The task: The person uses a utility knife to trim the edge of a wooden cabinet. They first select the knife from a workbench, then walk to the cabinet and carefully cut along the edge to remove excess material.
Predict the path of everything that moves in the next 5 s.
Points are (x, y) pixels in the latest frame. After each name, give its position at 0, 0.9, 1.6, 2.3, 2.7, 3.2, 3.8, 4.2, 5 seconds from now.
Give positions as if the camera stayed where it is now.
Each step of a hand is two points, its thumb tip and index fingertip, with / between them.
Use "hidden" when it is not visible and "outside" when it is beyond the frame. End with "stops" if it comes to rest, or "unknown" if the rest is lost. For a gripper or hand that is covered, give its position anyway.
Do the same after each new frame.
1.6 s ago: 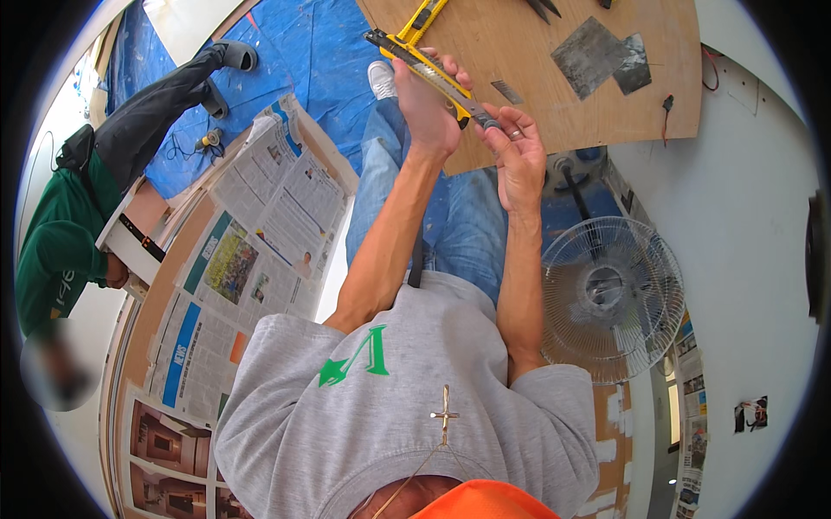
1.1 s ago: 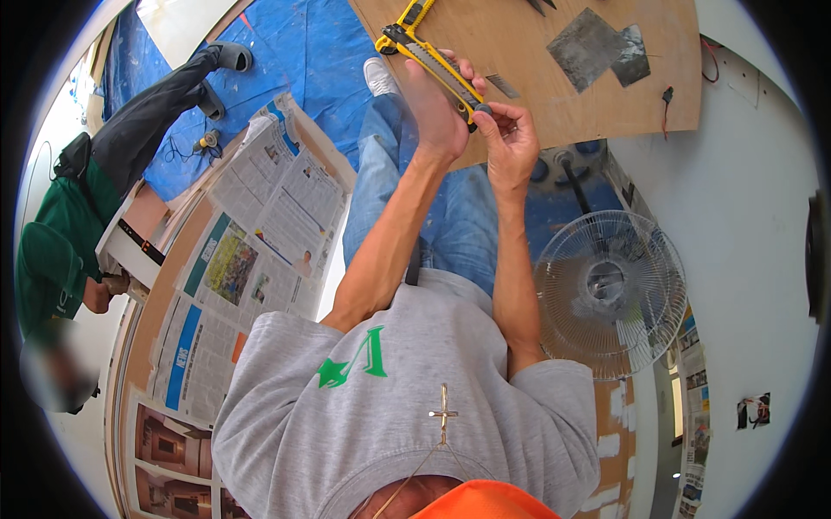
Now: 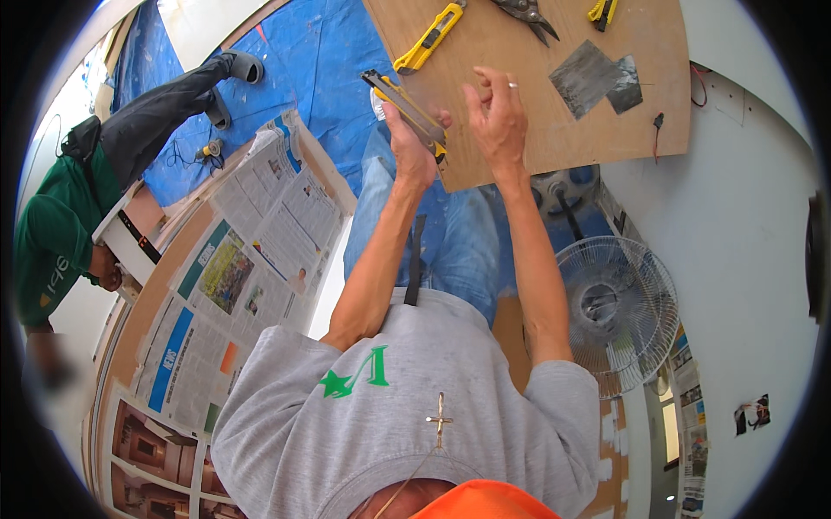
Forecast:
yellow and black utility knife: (406, 114) (394, 103) (428, 99) (492, 92) (528, 144) (543, 233) (517, 384) (495, 406) (551, 412)
yellow utility knife: (430, 39) (624, 27) (618, 43) stops
left hand: (383, 104)/(421, 100) (369, 94)/(408, 92) (404, 84)/(445, 91) (471, 68)/(517, 89) (520, 122)/(555, 146) (537, 221)/(551, 244) (522, 391)/(525, 379) (498, 401)/(501, 396) (556, 414)/(550, 411)
right hand: (464, 88)/(481, 75) (628, 45)/(642, 33) (513, 131)/(520, 125) (522, 159)/(536, 135) (521, 193)/(540, 193) (514, 261)/(539, 258) (491, 388)/(507, 397) (473, 411)/(486, 420) (541, 417)/(550, 414)

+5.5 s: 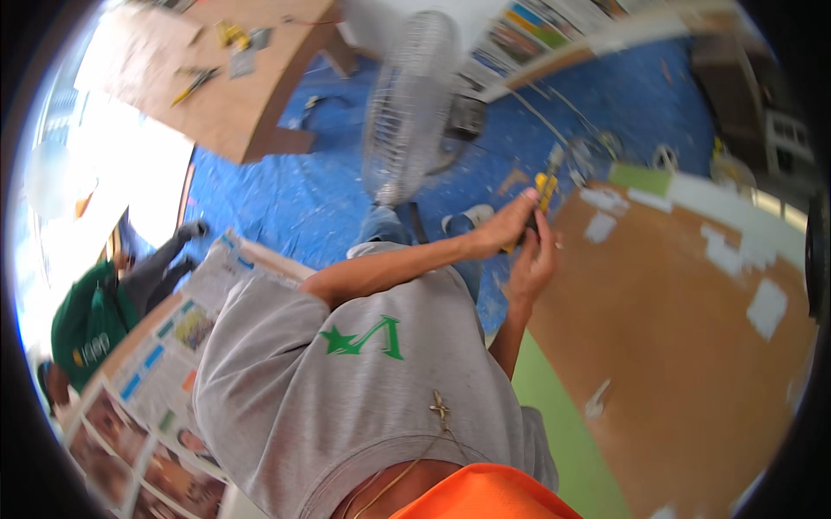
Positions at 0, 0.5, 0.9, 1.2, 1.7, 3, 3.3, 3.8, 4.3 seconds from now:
yellow and black utility knife: (539, 201) (650, 202) (674, 166) (691, 120) (721, 94) (757, 126) (763, 145) (766, 185) (767, 209)
left hand: (532, 193)/(547, 207) (647, 193)/(647, 212) (673, 159)/(667, 175) (689, 112)/(686, 131) (719, 86)/(715, 102) (756, 123)/(750, 125) (762, 141)/(757, 142) (765, 182)/(760, 182) (768, 207)/(765, 204)
right hand: (530, 231)/(537, 215) (647, 223)/(656, 215) (675, 181)/(678, 177) (696, 127)/(696, 134) (723, 98)/(723, 103) (758, 123)/(755, 126) (764, 143)/(762, 146) (768, 180)/(765, 181) (767, 204)/(765, 205)

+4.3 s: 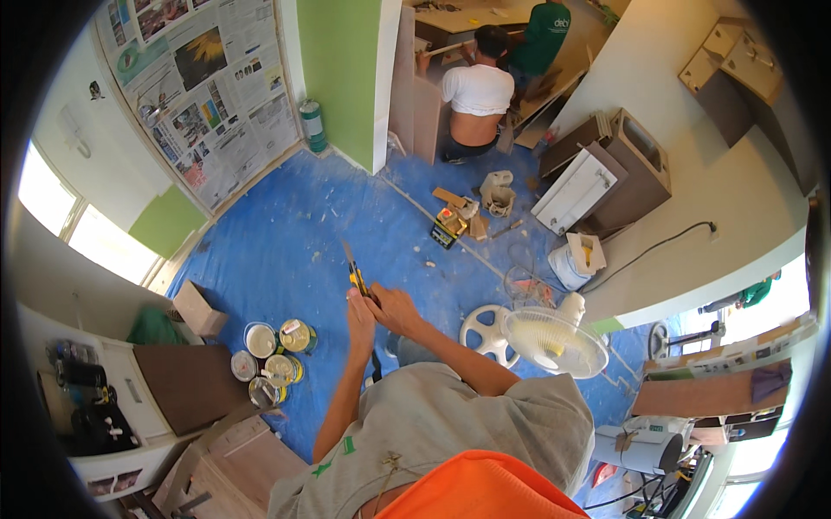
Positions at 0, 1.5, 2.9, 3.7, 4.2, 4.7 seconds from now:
yellow and black utility knife: (358, 282) (374, 106) (452, 96) (441, 80) (439, 77) (443, 72)
left hand: (352, 290)/(370, 301) (366, 103)/(372, 119) (451, 95)/(449, 106) (435, 77)/(435, 90) (434, 76)/(434, 87) (438, 71)/(439, 82)
right hand: (364, 301)/(374, 297) (371, 112)/(378, 118) (448, 105)/(452, 108) (436, 88)/(439, 91) (435, 84)/(438, 89) (437, 80)/(441, 85)

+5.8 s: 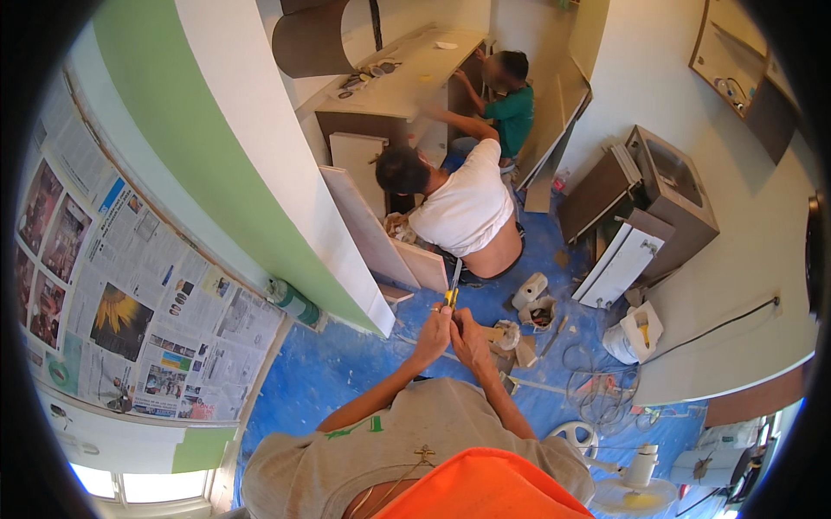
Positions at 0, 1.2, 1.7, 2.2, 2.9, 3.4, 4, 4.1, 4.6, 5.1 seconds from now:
yellow and black utility knife: (452, 297) (458, 312) (457, 313) (455, 312) (454, 314) (458, 321) (457, 350) (453, 357) (441, 352) (478, 384)
left hand: (445, 309)/(450, 313) (451, 324)/(456, 333) (449, 324)/(454, 333) (448, 324)/(454, 332) (448, 326)/(453, 332) (456, 334)/(461, 335) (449, 356)/(459, 363) (447, 358)/(459, 364) (435, 354)/(442, 364) (479, 388)/(480, 395)
right hand: (449, 322)/(455, 319) (455, 338)/(462, 335) (454, 338)/(461, 336) (453, 338)/(459, 335) (453, 339)/(459, 335) (459, 345)/(465, 342) (468, 365)/(470, 366) (471, 369)/(473, 370) (484, 405)/(489, 407) (535, 353)/(539, 351)

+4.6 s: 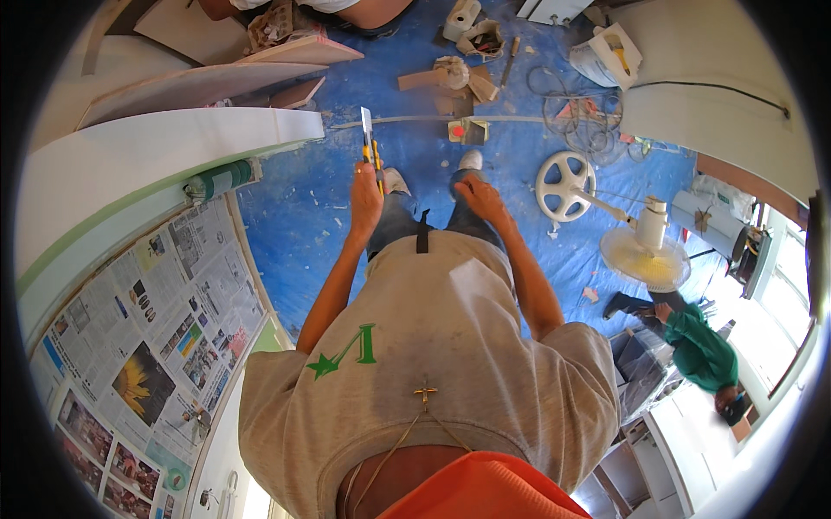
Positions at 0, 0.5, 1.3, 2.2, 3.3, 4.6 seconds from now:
yellow and black utility knife: (371, 156) (440, 158) (501, 158) (493, 151) (439, 292) (418, 252)
white plastic jug: (461, 18) (461, 18) (486, 3) (541, 75) (321, 175) (320, 168)
small black and yellow tape measure: hidden hidden (471, 34) hidden hidden (446, 66)
left hand: (365, 166)/(382, 167) (443, 165)/(448, 171) (506, 157)/(505, 167) (497, 154)/(497, 160) (437, 295)/(449, 290) (418, 248)/(425, 256)
right hand: (458, 186)/(465, 184) (495, 90)/(499, 85) outside/(493, 1) (545, 77)/(549, 75) (310, 171)/(313, 167) (445, 69)/(452, 62)

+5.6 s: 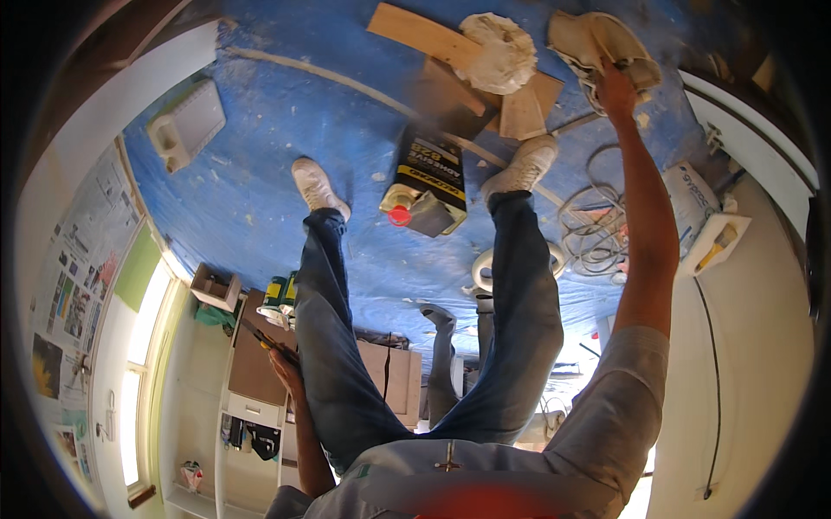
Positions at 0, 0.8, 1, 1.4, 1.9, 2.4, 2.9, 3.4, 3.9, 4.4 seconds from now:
yellow and black utility knife: (275, 348) (272, 342) (272, 340) (269, 342) (255, 344) (259, 339) (266, 343) (253, 340) (262, 337) (267, 339)
beige cloth tool bag: (602, 54) (335, 87) (253, 83) (232, 88) stops
dark square of sandpaper: (448, 96) (448, 96) (448, 96) (448, 96) (448, 96) (495, 145) (239, 96) stops
metal file with wooden handle: (575, 122) (575, 122) (575, 122) (575, 122) (575, 122) (575, 122) (575, 122) (604, 113) (567, 117) (226, 145)
left hand: (271, 351)/(283, 346) (267, 345)/(281, 337) (270, 346)/(283, 339) (263, 346)/(276, 339) (254, 349)/(266, 343) (258, 346)/(272, 342) (259, 347)/(273, 341) (253, 348)/(266, 342) (260, 342)/(276, 338) (257, 341)/(273, 334)
right hand: (596, 74)/(603, 56) (341, 97)/(326, 68) (245, 109)/(237, 102) (338, 85)/(343, 74) (469, 111)/(502, 128) (511, 145)/(511, 145) (341, 97)/(356, 84) (579, 121)/(575, 124) (550, 132)/(548, 127) (252, 154)/(252, 141)

